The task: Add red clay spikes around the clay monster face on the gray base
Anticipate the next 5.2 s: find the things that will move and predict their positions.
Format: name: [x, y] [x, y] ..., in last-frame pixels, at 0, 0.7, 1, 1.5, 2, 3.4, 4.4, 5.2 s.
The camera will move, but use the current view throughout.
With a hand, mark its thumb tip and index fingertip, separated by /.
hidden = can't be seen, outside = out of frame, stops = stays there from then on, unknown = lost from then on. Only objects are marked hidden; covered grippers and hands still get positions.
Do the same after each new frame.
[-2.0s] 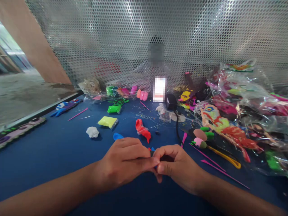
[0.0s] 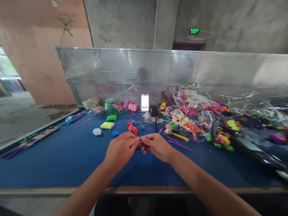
small blue clay spike: [136, 146] [137, 160] [139, 159] hidden hidden [141, 150] hidden hidden
left hand: [137, 142]/[140, 143] [136, 162]/[139, 157] [136, 163]/[139, 159] [137, 166]/[141, 162] [137, 166]/[141, 160] [121, 150]/[122, 144] unknown
right hand: [140, 139]/[138, 145] [137, 160]/[137, 162] [139, 156]/[138, 164] [139, 162]/[139, 164] [138, 161]/[139, 165] [142, 147]/[141, 150] [148, 137]/[150, 141] [151, 135]/[151, 134]

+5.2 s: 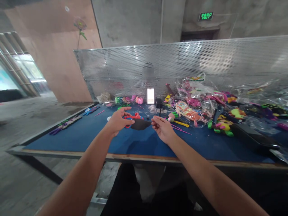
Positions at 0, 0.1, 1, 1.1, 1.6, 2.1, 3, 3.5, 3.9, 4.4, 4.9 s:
gray clay monster with red spikes: [139, 124] [138, 125] [138, 124] [138, 126] [132, 131] [136, 136] [139, 134] [140, 136] stops
small blue clay spike: hidden hidden hidden hidden [152, 133] [153, 139] [153, 143] stops
left hand: [135, 122]/[131, 109] [134, 122]/[130, 106] [133, 118]/[130, 116] [134, 122]/[133, 120] [134, 131]/[132, 125] [139, 137]/[137, 131] [143, 140]/[139, 130] stops
right hand: [153, 118]/[154, 118] [152, 119]/[153, 118] [148, 123]/[149, 122] [148, 123]/[148, 123] [153, 133]/[154, 128] [157, 141]/[156, 136] [154, 144]/[153, 144] [154, 147]/[158, 141] [154, 148]/[158, 143] stops

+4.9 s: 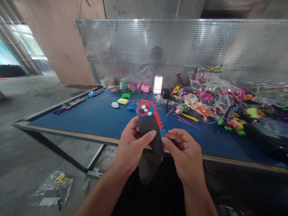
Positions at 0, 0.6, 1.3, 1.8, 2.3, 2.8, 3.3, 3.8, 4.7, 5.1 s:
gray clay monster with red spikes: [149, 125] [148, 125] [148, 127] [148, 127] [146, 125] [147, 118] [146, 109] stops
blue clay lump: [131, 108] [131, 108] [131, 108] [131, 108] [131, 108] [131, 108] [138, 103] [139, 103] stops
small blue clay spike: [162, 135] [161, 135] [162, 134] [161, 137] [159, 122] [156, 118] stops
left hand: [156, 131]/[149, 119] [156, 132]/[147, 119] [156, 134]/[150, 123] [154, 134]/[149, 123] [143, 123]/[143, 121] [135, 121]/[130, 129] [140, 104]/[142, 105] [147, 107]/[153, 100] [144, 103]/[146, 105] [142, 102]/[144, 105]
right hand: [164, 138]/[168, 133] [162, 139]/[167, 133] [162, 137]/[168, 131] [160, 141]/[167, 129] [161, 129]/[163, 121] [158, 117]/[158, 114] [154, 106]/[153, 105] [150, 109]/[147, 108] [155, 104]/[154, 102] [156, 104]/[155, 101]

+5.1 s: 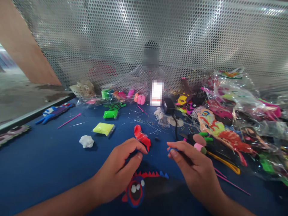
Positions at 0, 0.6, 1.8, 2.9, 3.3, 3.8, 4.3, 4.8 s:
blue clay lump: [136, 152] hidden [122, 152] stops
small blue clay piece: [169, 151] hidden hidden hidden hidden hidden hidden [161, 169]
left hand: [142, 152]/[147, 156] [138, 155]/[141, 153] unknown
right hand: [172, 152]/[167, 145] [171, 150]/[167, 150] [156, 209]/[157, 214] outside/[160, 203] [154, 210]/[154, 195] [156, 197]/[155, 197] [160, 173]/[155, 176] [164, 165]/[159, 174]

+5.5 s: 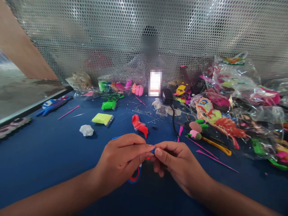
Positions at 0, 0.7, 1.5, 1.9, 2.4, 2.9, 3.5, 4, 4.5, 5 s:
small blue clay piece: [153, 151] [153, 155] [151, 150] [151, 152] [151, 149] [151, 146] hidden hidden [138, 136] [139, 139]
left hand: [150, 152]/[155, 149] [150, 155]/[156, 150] [147, 153]/[151, 149] [147, 153]/[150, 152] [147, 153]/[150, 149] [149, 149]/[150, 149] [118, 110]/[118, 113] [120, 114]/[120, 113] [139, 138]/[145, 132] [140, 142]/[141, 145]
right hand: [154, 150]/[148, 155] [151, 154]/[156, 169] [151, 151]/[150, 152] [154, 147]/[153, 158] [154, 152]/[151, 147] [160, 143]/[158, 150] [132, 134]/[124, 137] [131, 151]/[114, 140] [140, 136]/[139, 138] [136, 152]/[136, 150]

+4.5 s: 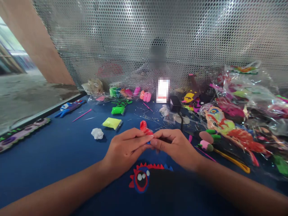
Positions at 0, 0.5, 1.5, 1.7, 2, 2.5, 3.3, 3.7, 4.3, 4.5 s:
small blue clay piece: [149, 143] [150, 146] [153, 153] [153, 160] [152, 156] [152, 150] stops
left hand: [150, 145]/[156, 139] [151, 149]/[152, 153] [152, 152]/[157, 149] [153, 158]/[159, 156] [151, 153]/[152, 157] [149, 148]/[153, 148] [152, 147]/[154, 144] [152, 148]/[154, 145] [151, 147]/[152, 146] [152, 151]/[154, 146]
right hand: [151, 143]/[150, 145] [147, 159]/[147, 157] [154, 157]/[153, 159] [153, 163]/[155, 162] [149, 165]/[150, 161] [151, 152]/[150, 157] [153, 147]/[151, 153] [153, 148]/[151, 153] [152, 153]/[149, 151] [154, 151]/[149, 153]

